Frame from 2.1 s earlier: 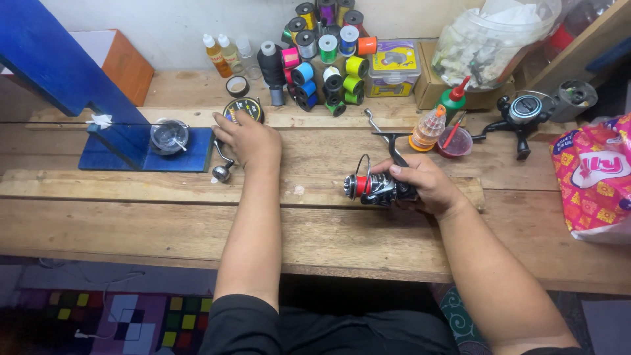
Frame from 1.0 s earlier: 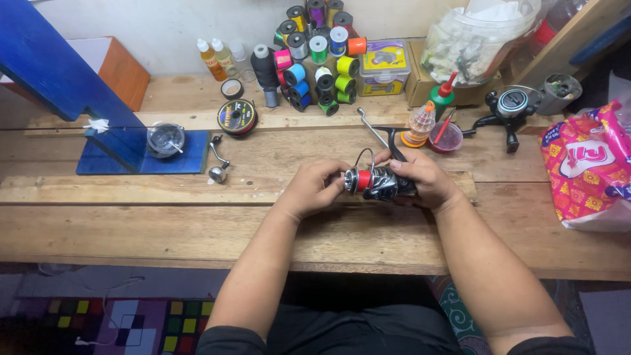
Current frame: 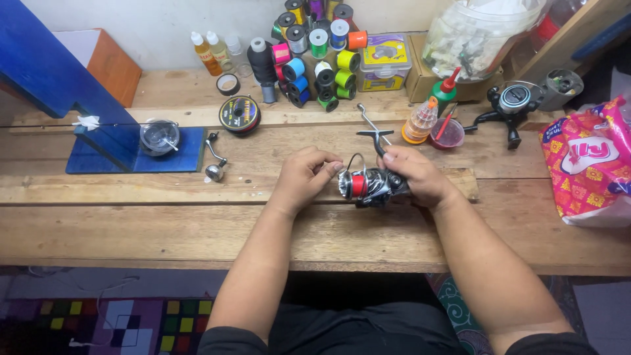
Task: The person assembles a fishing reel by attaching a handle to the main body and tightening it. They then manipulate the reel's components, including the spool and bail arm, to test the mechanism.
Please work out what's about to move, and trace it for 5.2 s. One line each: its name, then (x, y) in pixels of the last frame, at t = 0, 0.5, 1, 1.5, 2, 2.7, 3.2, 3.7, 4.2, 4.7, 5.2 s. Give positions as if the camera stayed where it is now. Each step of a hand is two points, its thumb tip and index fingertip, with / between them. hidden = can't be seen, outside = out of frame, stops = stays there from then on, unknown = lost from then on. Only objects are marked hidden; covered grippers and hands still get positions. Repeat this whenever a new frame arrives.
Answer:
black and silver fishing reel with red spool: (374, 183) (371, 188) (377, 164) (365, 183) (368, 181) (372, 180) (371, 164) (360, 181) (370, 169) (363, 184) (363, 183)
round fishing line spool with black label: (240, 114) (240, 114) (240, 114) (240, 114) (240, 114) (240, 114) (252, 122) (265, 138) (299, 139) stops
left hand: (341, 164)/(341, 160) (339, 168)/(340, 168) (343, 180)/(336, 168) (333, 167)/(342, 165) (335, 168)/(339, 164) (336, 167)/(339, 164) (339, 186)/(340, 174) (336, 169)/(340, 162) (335, 170)/(335, 166) (333, 163)/(334, 166) (337, 164)/(341, 157)
right hand: (384, 157)/(380, 170) (382, 160)/(381, 174) (390, 144)/(385, 157) (381, 152)/(381, 167) (384, 152)/(382, 165) (384, 152)/(382, 167) (394, 141)/(389, 156) (376, 152)/(376, 165) (388, 143)/(385, 155) (382, 154)/(381, 168) (379, 154)/(381, 171)

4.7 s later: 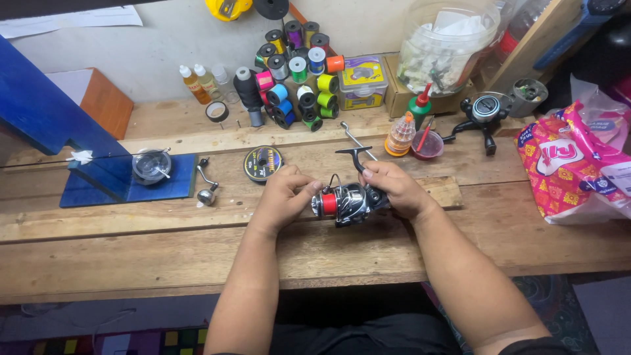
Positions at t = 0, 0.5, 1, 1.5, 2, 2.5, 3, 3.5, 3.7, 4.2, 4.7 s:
black and silver fishing reel with red spool: (349, 201) (348, 200) (354, 176) (347, 202) (355, 179) (349, 195) (350, 198) (354, 179) (354, 193) (351, 179) (348, 204)
left hand: (319, 183)/(321, 186) (321, 184)/(324, 178) (325, 199)/(320, 191) (318, 183)/(328, 172) (326, 191)/(318, 180) (317, 190)/(326, 182) (321, 186)/(325, 180) (328, 201)/(324, 190) (324, 186)/(323, 177) (323, 198)/(321, 189) (317, 184)/(323, 183)
right hand: (364, 172)/(365, 185) (362, 172)/(365, 188) (376, 154)/(371, 167) (362, 170)/(365, 184) (373, 157)/(371, 170) (363, 167)/(368, 182) (364, 172)/(365, 186) (374, 158)/(371, 170) (369, 166)/(368, 180) (371, 157)/(367, 171) (360, 176)/(363, 190)

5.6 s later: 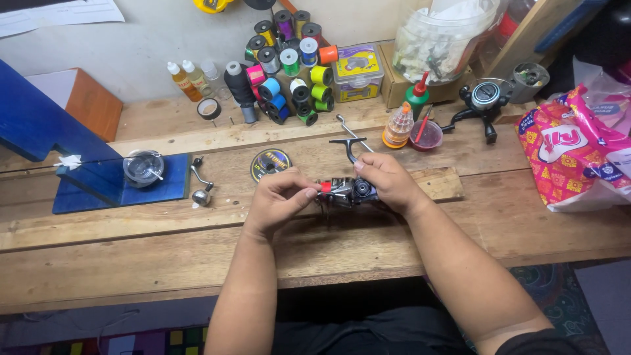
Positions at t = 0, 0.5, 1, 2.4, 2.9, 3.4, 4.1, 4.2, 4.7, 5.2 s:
black and silver fishing reel with red spool: (345, 190) (348, 192) (350, 178) (348, 178) (347, 191) (351, 172) (343, 199) (342, 198) (352, 171) (344, 196)
left hand: (316, 192)/(318, 189) (315, 183)/(320, 178) (320, 203)/(317, 196) (314, 188)/(318, 173) (313, 189)/(322, 182) (312, 178)/(313, 177) (315, 181)/(319, 172) (313, 181)/(319, 174) (320, 192)/(316, 177) (312, 180)/(322, 169)
right hand: (355, 162)/(359, 177) (360, 163)/(361, 178) (367, 153)/(365, 166) (362, 152)/(360, 164) (358, 162)/(362, 176) (368, 150)/(366, 163) (356, 170)/(358, 183) (357, 170)/(359, 183) (371, 152)/(367, 163) (361, 167)/(364, 180)

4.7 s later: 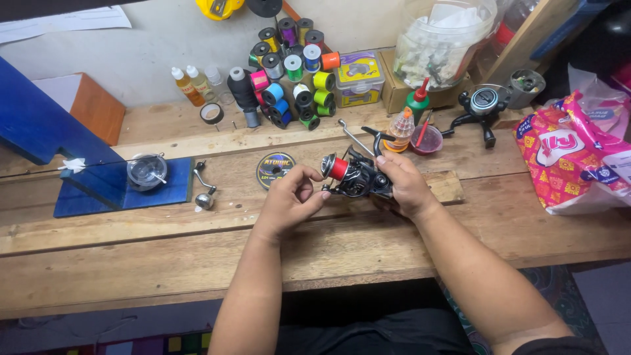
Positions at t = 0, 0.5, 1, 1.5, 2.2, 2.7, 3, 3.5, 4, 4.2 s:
black and silver fishing reel with red spool: (357, 177) (350, 202) (356, 179) (351, 200) (348, 203) (356, 177) (352, 189) (346, 202) (351, 193) (343, 198)
left hand: (325, 198)/(321, 183) (319, 185)/(328, 174) (326, 193)/(319, 181) (323, 194)/(325, 186) (318, 184)/(327, 180) (326, 196)/(321, 185) (330, 197)/(328, 194) (322, 195)/(329, 186) (317, 205)/(334, 175) (326, 195)/(327, 171)
right hand: (376, 158)/(372, 168) (366, 173)/(369, 185) (377, 158)/(373, 170) (363, 173)/(364, 186) (364, 176)/(366, 189) (380, 156)/(373, 168) (373, 164)/(369, 177) (361, 175)/(364, 189) (366, 169)/(366, 184) (360, 173)/(359, 184)

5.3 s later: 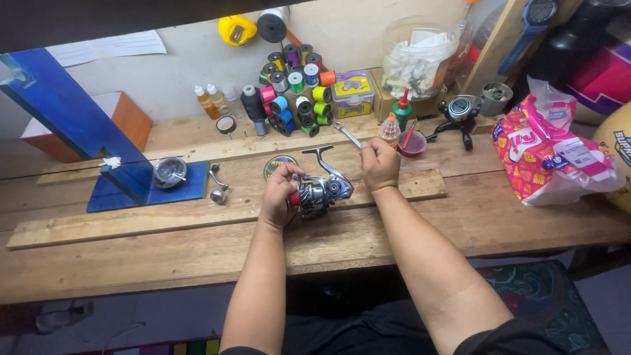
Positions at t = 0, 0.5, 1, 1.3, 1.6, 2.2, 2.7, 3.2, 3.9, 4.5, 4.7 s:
black and silver fishing reel with red spool: (317, 193) (322, 188) (325, 183) (329, 175) (327, 169) (340, 157) (335, 182) (342, 162) (333, 178) (336, 182) (331, 189)
left hand: (299, 185)/(305, 173) (302, 183)/(307, 170) (309, 179)/(310, 165) (308, 168)/(310, 159) (308, 152)/(311, 150) (318, 175)/(307, 166) (309, 174)/(316, 162) (316, 177)/(315, 168) (309, 168)/(312, 162) (307, 181)/(311, 178) (302, 175)/(308, 173)
right hand: (364, 144)/(361, 153) (354, 153)/(348, 163) (337, 155)/(335, 171) (346, 149)/(342, 164) (345, 147)/(341, 159) (366, 135)/(358, 155) (346, 157)/(346, 165) (359, 145)/(357, 154) (345, 158)/(345, 169) (350, 161)/(348, 170) (342, 167)/(342, 177)

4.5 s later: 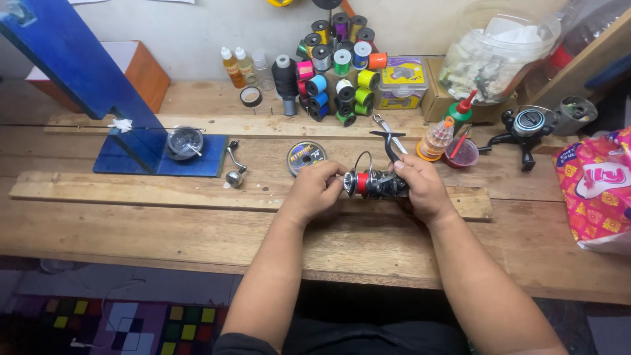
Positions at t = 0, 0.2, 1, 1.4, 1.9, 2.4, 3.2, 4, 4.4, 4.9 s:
black and silver fishing reel with red spool: (377, 183) (370, 191) (375, 169) (378, 188) (375, 173) (375, 190) (376, 191) (372, 187) (385, 172) (379, 183)
left hand: (343, 178)/(348, 175) (339, 170)/(346, 169) (355, 178)/(339, 195) (347, 179)/(347, 176) (352, 192)/(353, 182) (346, 170)/(351, 164) (352, 173)/(354, 166) (350, 168)/(355, 167) (355, 181)/(351, 174) (356, 180)/(363, 178)
right hand: (397, 161)/(392, 171) (387, 168)/(385, 179) (406, 155)/(396, 163) (395, 164)/(391, 175) (403, 157)/(396, 169) (393, 166)/(389, 176) (394, 168)/(392, 175) (392, 166)/(390, 175) (411, 154)/(405, 160) (397, 162)/(394, 172)

